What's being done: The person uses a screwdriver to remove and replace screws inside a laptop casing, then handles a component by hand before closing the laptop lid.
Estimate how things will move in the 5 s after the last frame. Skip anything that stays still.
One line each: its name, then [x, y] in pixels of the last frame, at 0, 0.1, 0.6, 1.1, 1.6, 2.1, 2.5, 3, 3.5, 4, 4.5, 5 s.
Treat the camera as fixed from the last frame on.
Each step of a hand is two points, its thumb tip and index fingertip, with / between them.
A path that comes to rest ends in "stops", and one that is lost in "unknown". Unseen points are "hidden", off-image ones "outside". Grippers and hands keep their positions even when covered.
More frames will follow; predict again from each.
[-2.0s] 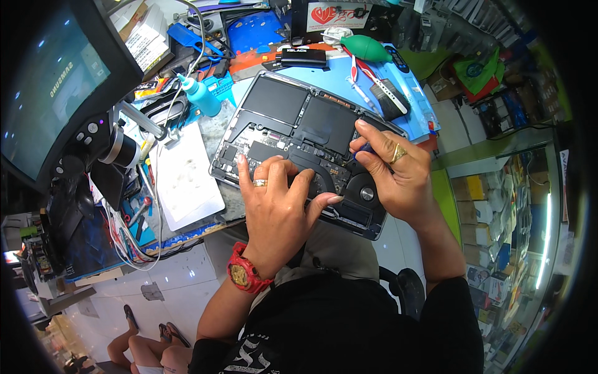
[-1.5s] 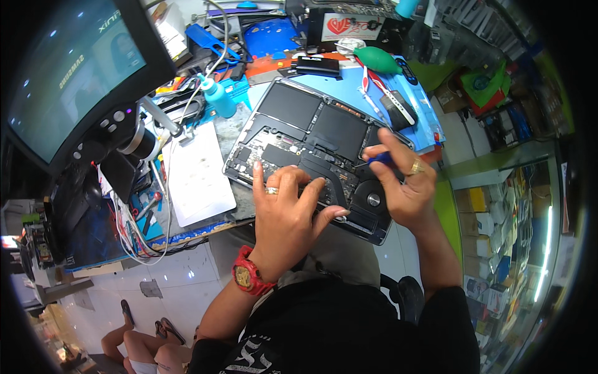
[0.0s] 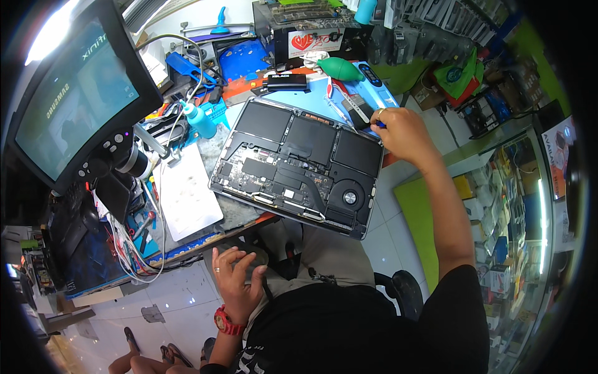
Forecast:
blue-handled screwdriver: [377, 123] [389, 112] [373, 131] [368, 128] [369, 124] hidden hidden hidden hidden [200, 268] [128, 223] [128, 223]
green-handled screwdriver: hidden hidden hidden hidden hidden hidden hidden hidden [401, 110] [190, 288] [191, 273] [379, 192]
right hand: [375, 128]/[376, 123] [383, 117]/[385, 111] [384, 129]/[385, 130] [381, 126]/[379, 121] [381, 126]/[381, 124] [384, 123]/[382, 122] [386, 123]/[381, 117] [380, 113]/[376, 106] [409, 120]/[409, 109] [194, 278]/[184, 259] [203, 266]/[200, 249] [369, 199]/[378, 171]

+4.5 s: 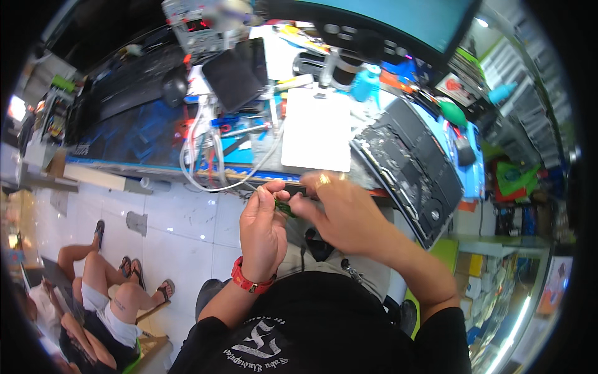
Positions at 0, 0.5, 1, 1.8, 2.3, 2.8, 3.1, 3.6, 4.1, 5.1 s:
green-handled screwdriver: [279, 203] [472, 216] [452, 183] [451, 179] [452, 178] [450, 179] [452, 181] [446, 172] [447, 169] [444, 165]
left hand: [260, 191]/[282, 184] [415, 237]/[413, 197] [372, 197]/[363, 162] [373, 197]/[362, 163] unknown
right hand: [300, 203]/[304, 185] [464, 217]/[477, 202] [445, 182]/[457, 168] [440, 180]/[455, 159] [444, 180]/[456, 160] [445, 180]/[451, 165] [445, 183]/[456, 166] [439, 172]/[451, 156] [441, 170]/[449, 151] [440, 164]/[448, 147]

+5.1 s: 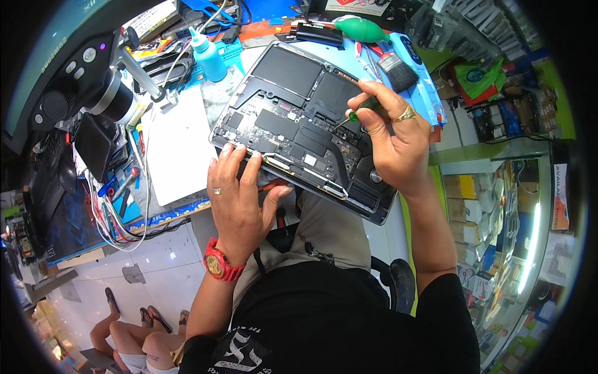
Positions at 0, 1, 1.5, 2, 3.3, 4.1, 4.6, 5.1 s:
right hand: [356, 111]/[357, 83] [353, 112]/[355, 78] [354, 109]/[353, 80] [352, 109]/[353, 81] [335, 127]/[336, 124] [349, 140]/[335, 130] stops

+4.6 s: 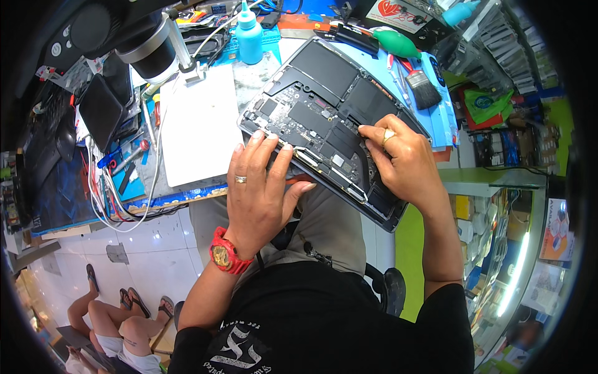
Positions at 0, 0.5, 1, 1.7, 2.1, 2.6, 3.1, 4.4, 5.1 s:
right hand: [371, 144]/[365, 133] [371, 145]/[361, 132] [371, 144]/[362, 133] [365, 128]/[359, 122] [367, 127]/[360, 123] [368, 125]/[362, 121] [369, 125]/[361, 121] [375, 133]/[367, 127] [377, 131]/[375, 127]

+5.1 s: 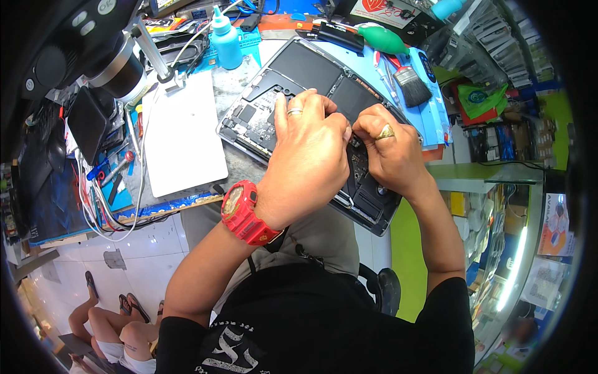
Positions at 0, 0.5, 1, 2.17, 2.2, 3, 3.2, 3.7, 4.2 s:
left hand: [339, 136]/[338, 132] [342, 128]/[336, 127] [343, 134]/[338, 131] [277, 172]/[275, 158] [274, 176]/[271, 162] [253, 185]/[248, 172] [252, 184]/[245, 172] unknown
right hand: [363, 132]/[360, 128] [366, 137]/[357, 129] [366, 136]/[357, 129] [352, 139]/[351, 135] [351, 139]/[350, 135] [355, 143]/[356, 137] [359, 146]/[356, 135] stops

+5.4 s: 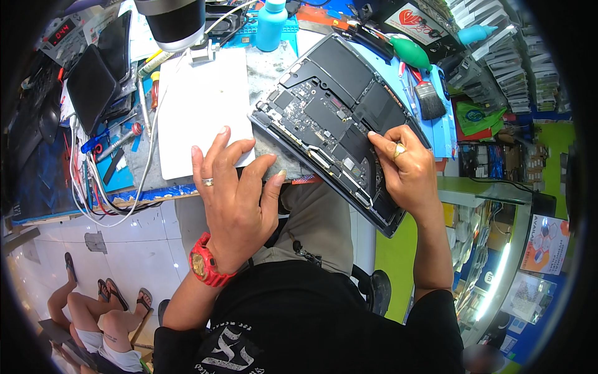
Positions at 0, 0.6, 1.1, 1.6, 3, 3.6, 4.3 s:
curved metal tweezers: [408, 93] [408, 93] [408, 93] [408, 93] [408, 93] [418, 90] [409, 113]
left hand: [276, 176]/[269, 160] [276, 175]/[270, 159] [277, 176]/[270, 160] [270, 178]/[266, 161] [347, 165]/[357, 144] [348, 155]/[355, 128] [369, 137]/[368, 124]
right hand: [380, 150]/[371, 136] [380, 146]/[370, 135] [378, 141]/[370, 133] [391, 132]/[392, 120] [405, 73]/[406, 78] [408, 93]/[413, 92] [409, 120]/[394, 115]

